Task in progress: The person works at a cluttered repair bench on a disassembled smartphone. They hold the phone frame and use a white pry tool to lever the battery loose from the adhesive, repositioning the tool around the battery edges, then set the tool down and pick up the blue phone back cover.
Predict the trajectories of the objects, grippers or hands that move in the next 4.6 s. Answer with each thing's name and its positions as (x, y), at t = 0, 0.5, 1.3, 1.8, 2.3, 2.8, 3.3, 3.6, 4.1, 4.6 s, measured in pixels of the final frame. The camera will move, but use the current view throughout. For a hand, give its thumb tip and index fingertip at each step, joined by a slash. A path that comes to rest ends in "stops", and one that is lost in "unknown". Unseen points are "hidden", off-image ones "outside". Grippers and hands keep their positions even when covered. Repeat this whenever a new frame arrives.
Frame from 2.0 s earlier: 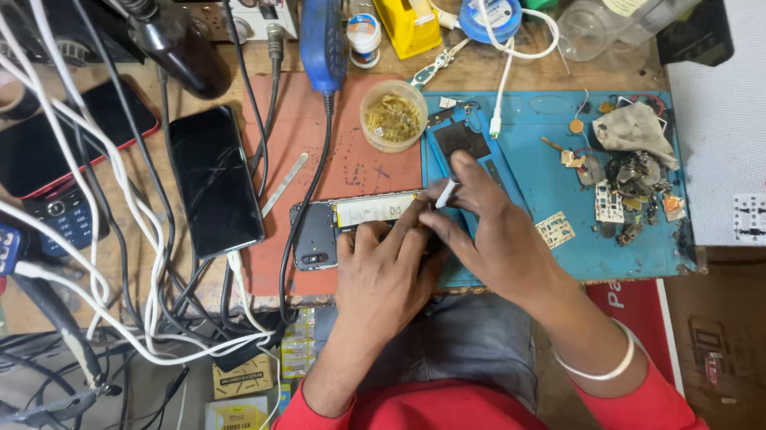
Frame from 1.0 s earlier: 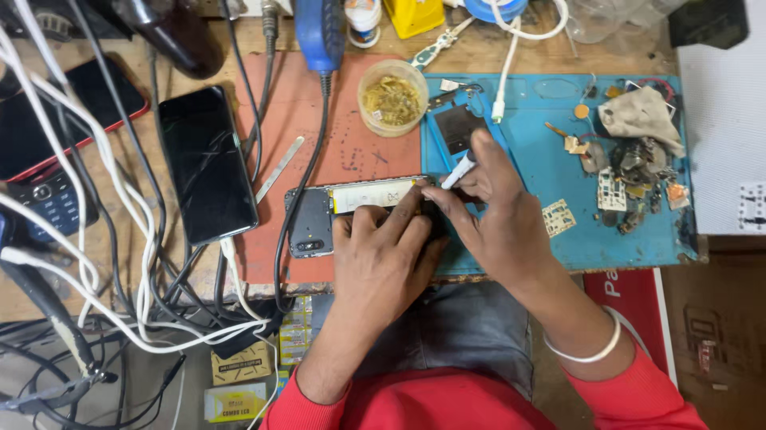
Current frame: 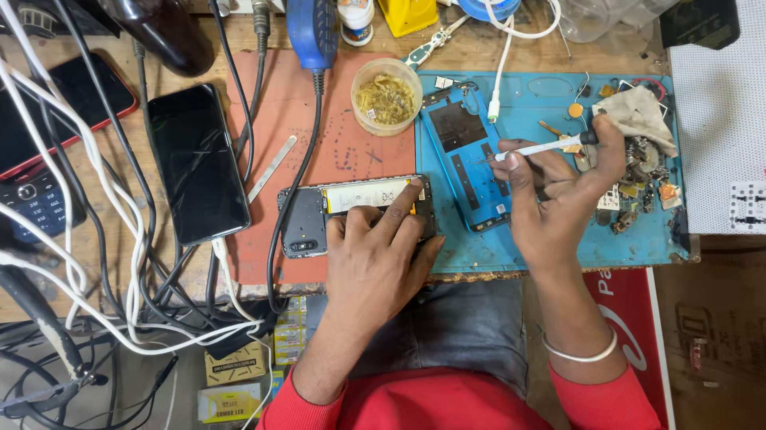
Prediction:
white precision screwdriver with black cap: (539, 148) (531, 166) (491, 180) (475, 195) (435, 194) (446, 169) (448, 172) (435, 183) (599, 154) (557, 166)
left hand: (437, 239)/(411, 232) (438, 242)/(418, 229) (439, 244)/(423, 223) (437, 245)/(424, 218) (432, 243)/(424, 217) (436, 242)/(423, 222) (437, 243)/(421, 224) (430, 248)/(422, 222) (438, 242)/(417, 230) (440, 243)/(415, 236)
right hand: (515, 157)/(593, 129) (506, 173)/(595, 141) (471, 190)/(542, 155) (455, 203)/(523, 163) (430, 208)/(459, 163) (427, 197)/(458, 137) (430, 204)/(469, 140) (430, 208)/(458, 151) (566, 173)/(683, 151) (526, 175)/(616, 145)

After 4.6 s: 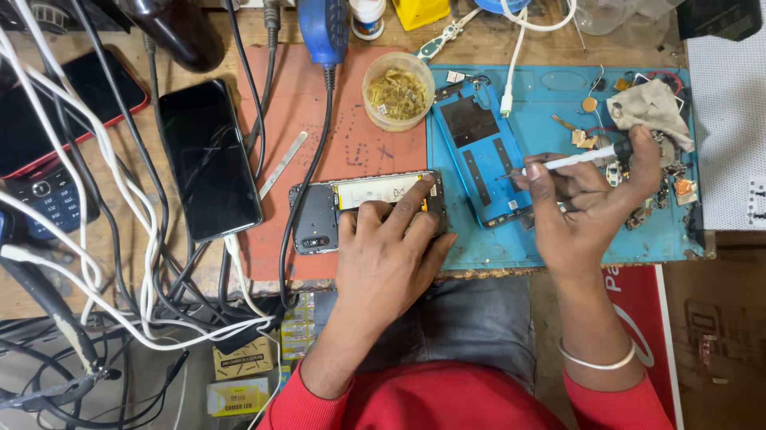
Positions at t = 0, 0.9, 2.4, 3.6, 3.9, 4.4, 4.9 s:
white precision screwdriver with black cap: (569, 161) (537, 188) (519, 193) (481, 179) (472, 188) (462, 189) (465, 184)
left hand: (448, 239)/(424, 232) (451, 238)/(430, 224) (450, 238)/(429, 226) (438, 237)/(420, 215) (439, 238)/(421, 212) stops
right hand: (536, 171)/(629, 140) (504, 194)/(599, 165) (489, 199)/(571, 171) (456, 200)/(510, 146) (452, 206)/(488, 161) (442, 208)/(473, 152) (445, 204)/(477, 147)

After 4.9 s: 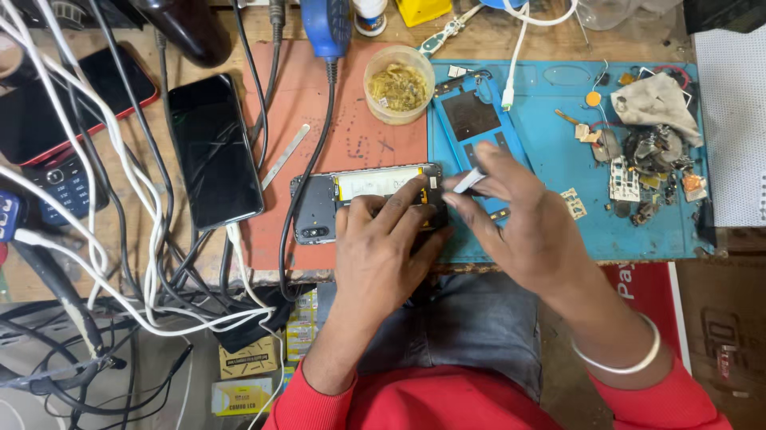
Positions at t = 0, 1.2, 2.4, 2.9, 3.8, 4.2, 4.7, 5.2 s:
white precision screwdriver with black cap: (468, 180) (458, 181) (586, 163) (562, 171) (510, 191) (514, 195) (522, 202) (522, 206)
left hand: (441, 234)/(430, 207) (440, 236)/(429, 208) (442, 237)/(426, 213) (446, 248)/(429, 237) (447, 249)/(436, 228) (439, 245)/(436, 235) stops
right hand: (448, 202)/(480, 143) (444, 210)/(479, 152) (538, 177)/(673, 148) (514, 190)/(630, 145) (480, 219)/(568, 145) (477, 225)/(578, 152) (474, 227)/(597, 162) (476, 229)/(602, 166)

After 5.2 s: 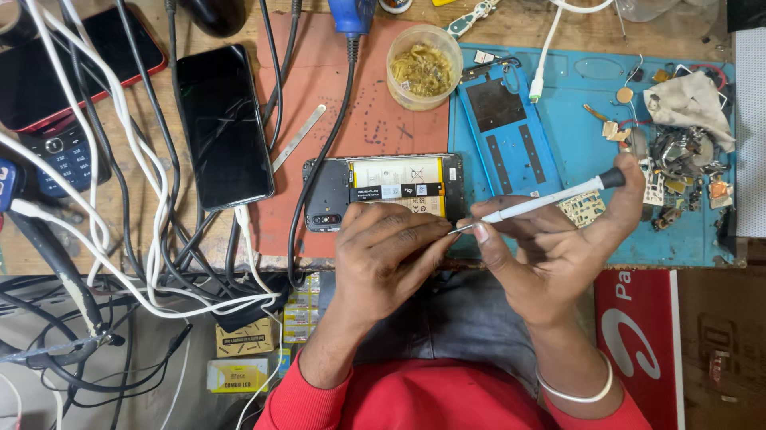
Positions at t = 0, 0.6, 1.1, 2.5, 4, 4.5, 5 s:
white precision screwdriver with black cap: (537, 203) (547, 203) (530, 215) (496, 210) (512, 223) (504, 230) (619, 153)
left hand: (448, 239)/(445, 226) (460, 245)/(445, 205) (458, 240)/(447, 206) (455, 235)/(454, 208) (457, 238)/(457, 213) (454, 245)/(454, 217) (449, 229)/(445, 204)
right hand: (487, 224)/(625, 167) (495, 218)/(633, 184) (484, 223)/(606, 192) (485, 223)/(534, 197) (494, 239)/(531, 246) (489, 244)/(536, 206) (560, 169)/(698, 159)

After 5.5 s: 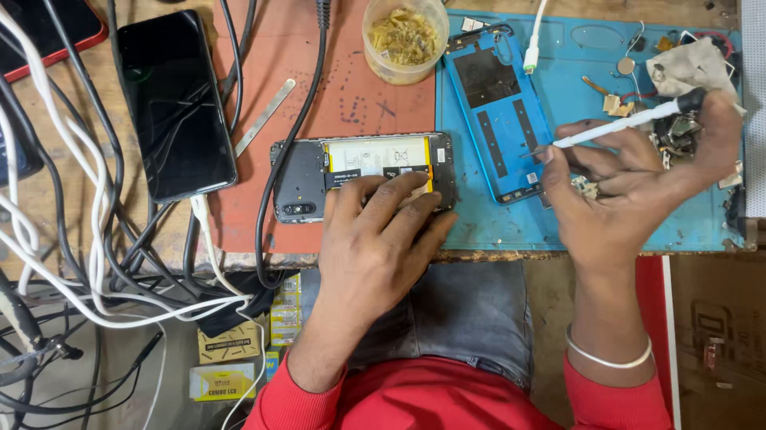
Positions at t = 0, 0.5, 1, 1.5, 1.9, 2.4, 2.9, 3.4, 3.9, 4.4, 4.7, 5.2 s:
white precision screwdriver with black cap: (614, 127) (541, 138) (523, 132) (523, 133) (542, 138) (527, 143) (515, 150) (494, 144) (490, 139) (476, 138) (487, 130) (623, 113)
left hand: (445, 220)/(433, 195) (443, 215)/(424, 190) (451, 218)/(425, 188) (458, 219)/(435, 175) (461, 220)/(436, 173) (456, 221)/(424, 187) (452, 218)/(425, 187) (455, 216)/(428, 198) (429, 208)/(415, 182) (421, 212)/(416, 170) (424, 206)/(416, 166) (417, 217)/(416, 174)
right hand: (558, 155)/(695, 127) (492, 170)/(627, 113) (478, 166)/(598, 104) (476, 162)/(604, 106) (489, 165)/(633, 124) (480, 171)/(605, 126) (469, 173)/(578, 122) (473, 159)/(550, 113) (467, 157)/(549, 106) (456, 157)/(516, 111) (478, 157)/(556, 100) (572, 135)/(755, 114)

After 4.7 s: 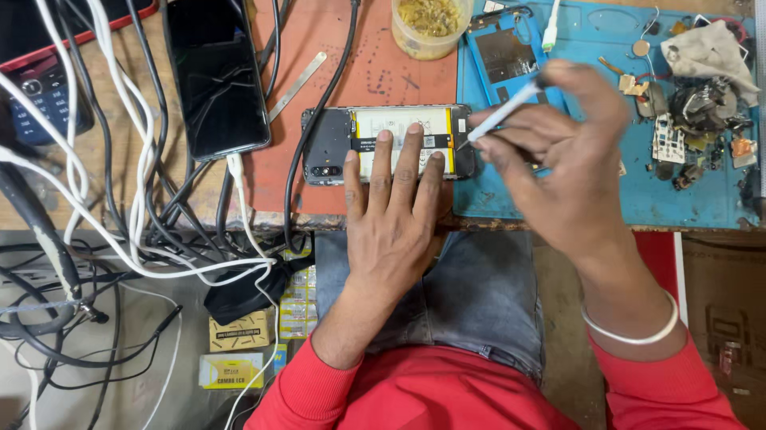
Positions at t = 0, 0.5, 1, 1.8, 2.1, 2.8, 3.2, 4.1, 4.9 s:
white precision screwdriver with black cap: (505, 110) (637, 96) (609, 97) (578, 134) (574, 84) (558, 84) stops
left hand: (439, 192)/(433, 151) (431, 204)/(432, 159) (430, 206)/(430, 161) (431, 211)/(435, 179) stops
right hand: (495, 139)/(573, 76) (586, 121)/outside (564, 117)/(686, 87) (529, 163)/(654, 130) (532, 118)/(652, 83) (522, 121)/(626, 78) (523, 116)/(632, 74) (522, 121)/(631, 80) (513, 120)/(617, 82)

